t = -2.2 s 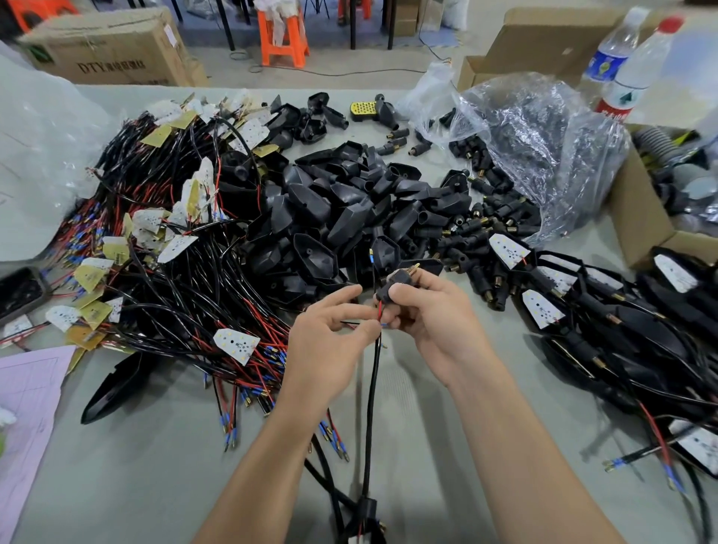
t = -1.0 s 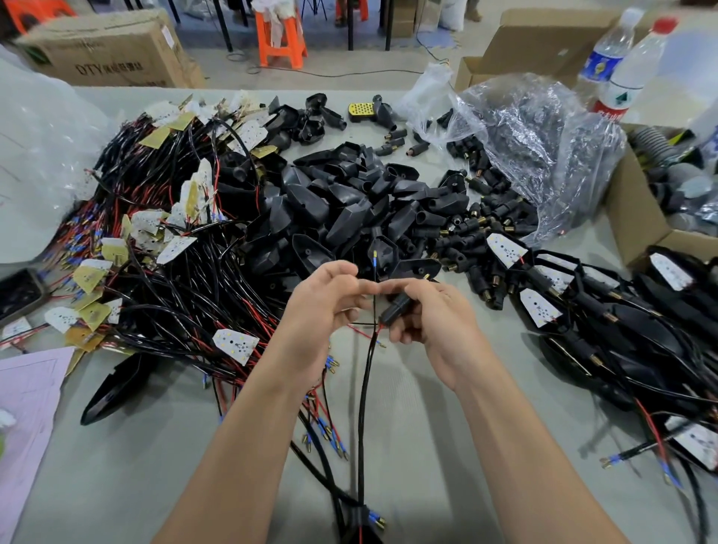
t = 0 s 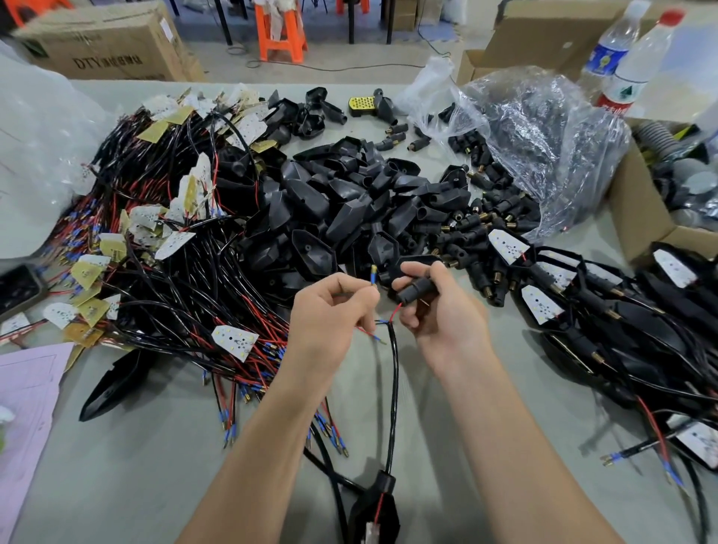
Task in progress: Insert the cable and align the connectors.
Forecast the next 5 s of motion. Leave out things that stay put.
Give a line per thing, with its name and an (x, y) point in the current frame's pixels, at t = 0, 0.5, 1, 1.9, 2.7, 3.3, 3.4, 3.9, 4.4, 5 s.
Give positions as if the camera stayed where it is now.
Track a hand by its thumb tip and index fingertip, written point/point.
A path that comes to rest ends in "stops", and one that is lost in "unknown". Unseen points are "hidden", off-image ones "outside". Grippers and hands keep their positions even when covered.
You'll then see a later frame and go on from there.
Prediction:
black lamp housing with wired LED board: (374, 517) (372, 516) (371, 515) (374, 521) (369, 516) (367, 512) (368, 514) (378, 517) (398, 478) (377, 466)
black threaded connector stem: (415, 290) (402, 289) (402, 288) (399, 293) (397, 288) (399, 300) (400, 303) (398, 298) (376, 281) (394, 280)
left hand: (372, 290)/(376, 296) (365, 308)/(371, 316) (372, 302)/(373, 294) (392, 311)/(384, 284) (379, 309)/(389, 303) (390, 306)/(397, 305) (390, 308)/(401, 318) (396, 306)/(376, 336) (375, 305)/(390, 292) (353, 301)/(374, 306)
right hand: (430, 266)/(401, 272) (419, 265)/(391, 272) (418, 266)/(395, 272) (408, 263)/(397, 263) (409, 264)/(398, 266) (402, 271)/(379, 285) (409, 257)/(378, 275) (416, 230)/(407, 268) (395, 228)/(390, 240) (397, 258)/(397, 271)

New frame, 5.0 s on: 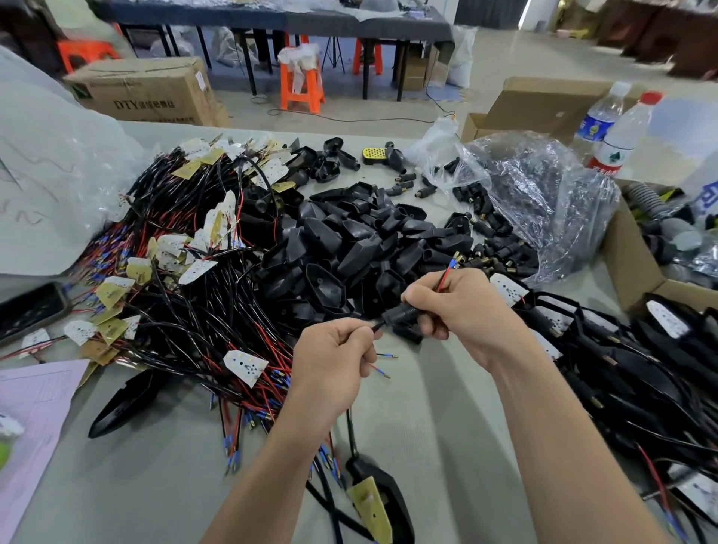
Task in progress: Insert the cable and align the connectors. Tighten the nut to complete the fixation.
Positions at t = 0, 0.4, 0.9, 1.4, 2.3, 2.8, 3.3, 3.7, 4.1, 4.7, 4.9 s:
black lamp housing with wired LED board: (378, 501) (339, 509) (344, 510) (354, 520) (370, 413) (359, 361) (355, 362) (360, 359) (360, 335) (362, 346) (365, 341)
black threaded connector stem: (401, 315) (403, 322) (377, 311) (389, 315) (389, 335) (401, 322) (404, 334) (399, 338) (409, 322) (407, 330) (412, 327)
left hand: (361, 333)/(381, 339) (371, 336)/(389, 355) (377, 318)/(394, 337) (385, 325)/(403, 341) (382, 353)/(395, 375) (365, 359)/(375, 344) (360, 372)/(381, 340) (360, 378)/(385, 332) (358, 348)/(356, 317) (355, 332)/(360, 334) (358, 328)/(359, 325)
right hand: (404, 295)/(404, 306) (400, 302)/(403, 307) (386, 286)/(381, 300) (395, 295)/(395, 302) (470, 237)/(464, 240) (407, 312)/(402, 305) (405, 340)/(401, 324) (393, 351)/(389, 333) (406, 332)/(404, 315) (403, 338)/(401, 322) (403, 340)/(404, 319)

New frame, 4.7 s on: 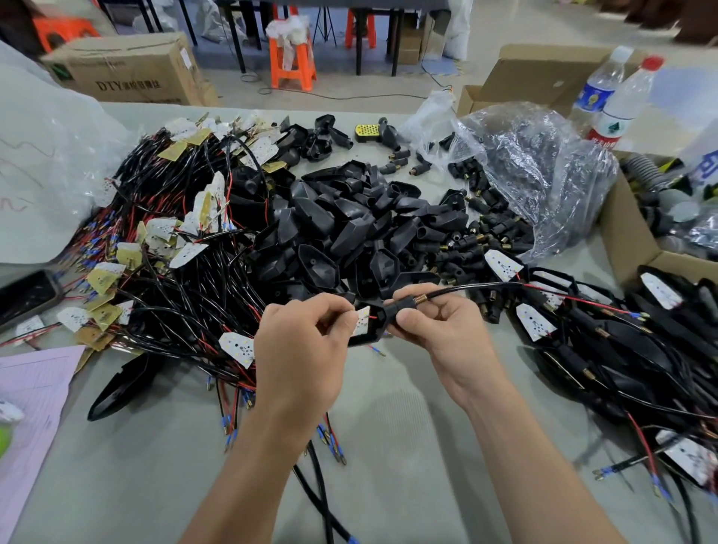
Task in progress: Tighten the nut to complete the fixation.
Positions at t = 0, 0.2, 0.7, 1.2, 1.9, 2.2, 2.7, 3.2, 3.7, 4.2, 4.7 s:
black lamp housing with wired LED board: (357, 324) (360, 319) (360, 316) (467, 284) (568, 261) stops
black threaded connector stem: (401, 307) (405, 303) (412, 304) (526, 300) hidden hidden hidden hidden hidden hidden hidden
black plastic lamp housing: (415, 282) (415, 282) (415, 282) (413, 284) (410, 286) (361, 312) (192, 299) (201, 297) (201, 296) (210, 299) (248, 292)
black cable with LED board: hidden hidden hidden hidden hidden hidden hidden hidden hidden (286, 229) (327, 215)
left hand: (348, 310)/(353, 311) (351, 306)/(352, 303) (347, 297)/(371, 322) (432, 274)/(451, 284) (391, 286)/(404, 290) (364, 326)/(372, 329) (230, 327)/(222, 301) (229, 330)/(227, 305) (223, 330)/(227, 316) (230, 317)/(224, 291) (255, 292)/(263, 284)
right hand: (396, 315)/(394, 299) (397, 316)/(396, 296) (409, 310)/(402, 321) (519, 308)/(516, 292) (426, 304)/(423, 272) (369, 302)/(362, 293) (262, 286)/(264, 290) (215, 273)/(236, 282) (217, 269)/(246, 284) (269, 201)/(257, 204) (358, 239)/(340, 250)

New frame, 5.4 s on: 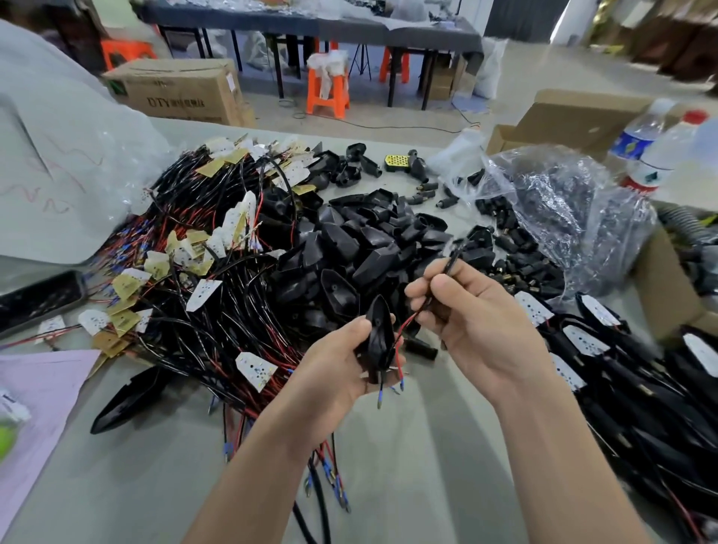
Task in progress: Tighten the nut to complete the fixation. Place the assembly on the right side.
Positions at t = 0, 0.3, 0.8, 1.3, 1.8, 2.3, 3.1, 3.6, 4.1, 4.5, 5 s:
black plastic lamp housing: (378, 339) (356, 331) (347, 330) (288, 303) (305, 297) (324, 310) (383, 330) (376, 333) (431, 305) (493, 295) (472, 334)
black cable with LED board: (445, 269) (406, 328) (408, 396) (430, 378) (379, 402) (428, 342) (427, 289) (410, 307) (379, 325) (344, 339) (309, 331)
left hand: (366, 323)/(393, 329) (355, 309)/(384, 319) (365, 315)/(373, 319) (296, 280)/(310, 286) (312, 271)/(329, 281) (313, 286)/(344, 295) (383, 317)/(397, 309) (359, 305)/(396, 329) (361, 320)/(382, 349) (329, 348)/(345, 354) (295, 337)/(303, 329)
right hand: (428, 278)/(425, 274) (409, 358)/(391, 353) (443, 411)/(418, 420) (488, 413)/(473, 425) (388, 453)/(402, 426) (421, 349)/(427, 366) (411, 308)/(408, 313) (409, 310)/(424, 321) (440, 298)/(431, 294) (507, 287)/(498, 291) (482, 352)/(473, 326)

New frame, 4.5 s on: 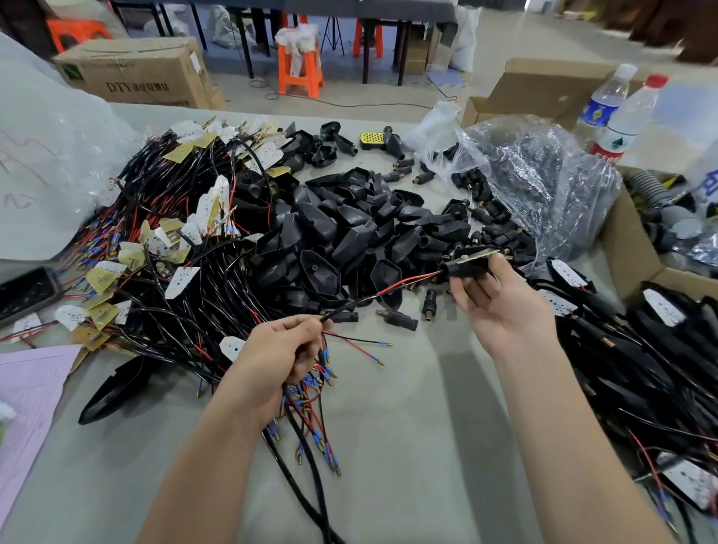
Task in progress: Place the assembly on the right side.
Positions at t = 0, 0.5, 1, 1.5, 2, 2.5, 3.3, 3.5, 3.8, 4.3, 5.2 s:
black plastic lamp housing: (468, 265) (451, 303) (422, 322) (416, 337) (406, 346) (414, 361) (401, 379) (394, 371) (431, 375) (383, 435) (397, 398)
black cable with LED board: (328, 316) (292, 311) (303, 332) (322, 332) (326, 334) (307, 368) (317, 322) (324, 315) (373, 307) (368, 297) (406, 298)
left hand: (313, 326)/(329, 331) (279, 318)/(286, 309) (402, 357)/(409, 330) (404, 338)/(401, 344) (335, 314)/(336, 305) (287, 312)/(266, 279) (327, 287)/(332, 289) (337, 287)/(341, 294) (380, 295)/(387, 291) (366, 293)/(387, 292) (390, 389)/(405, 347)
right hand: (481, 256)/(472, 260) (461, 320)/(451, 295) (430, 334)/(422, 318) (429, 330)/(416, 329) (446, 348)/(440, 343) (437, 347)/(434, 340) (323, 253)/(306, 257) (332, 239)/(320, 244) (385, 148)/(371, 153) (421, 185)/(408, 195) (429, 264)/(419, 259)

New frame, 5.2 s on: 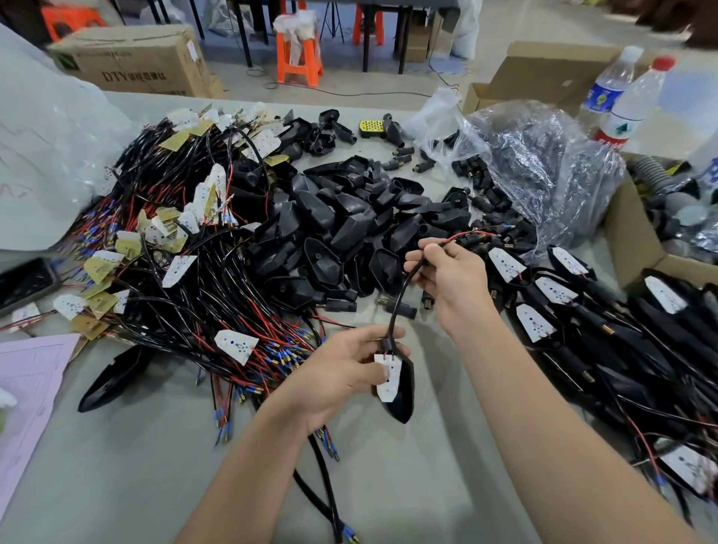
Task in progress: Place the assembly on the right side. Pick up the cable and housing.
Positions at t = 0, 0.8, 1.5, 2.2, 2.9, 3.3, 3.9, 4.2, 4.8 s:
black plastic lamp housing: (396, 385) (392, 387) (421, 446) (407, 446) (406, 442) (407, 448) stops
black cable with LED board: (405, 286) (437, 302) (379, 349) (367, 361) (369, 361) (373, 360) (373, 359) (372, 360) (384, 359)
black threaded connector stem: (427, 299) (430, 296) (431, 293) (433, 267) (421, 275) (422, 272) (407, 285) (414, 288) (411, 289)
left hand: (388, 376)/(404, 335) (398, 385)/(410, 334) (379, 283)/(376, 280) (380, 277)/(390, 273) (391, 278)/(398, 266) (383, 288)/(387, 288) (395, 298)/(395, 297) (396, 301)/(395, 301) (399, 294)/(398, 296)
right hand: (428, 252)/(418, 247) (433, 260)/(422, 253) (409, 291)/(407, 287) (440, 266)/(442, 256) (421, 272)/(420, 262) (424, 268)/(425, 260) (405, 283)/(401, 273) (433, 261)/(404, 276) (462, 254)/(427, 262)

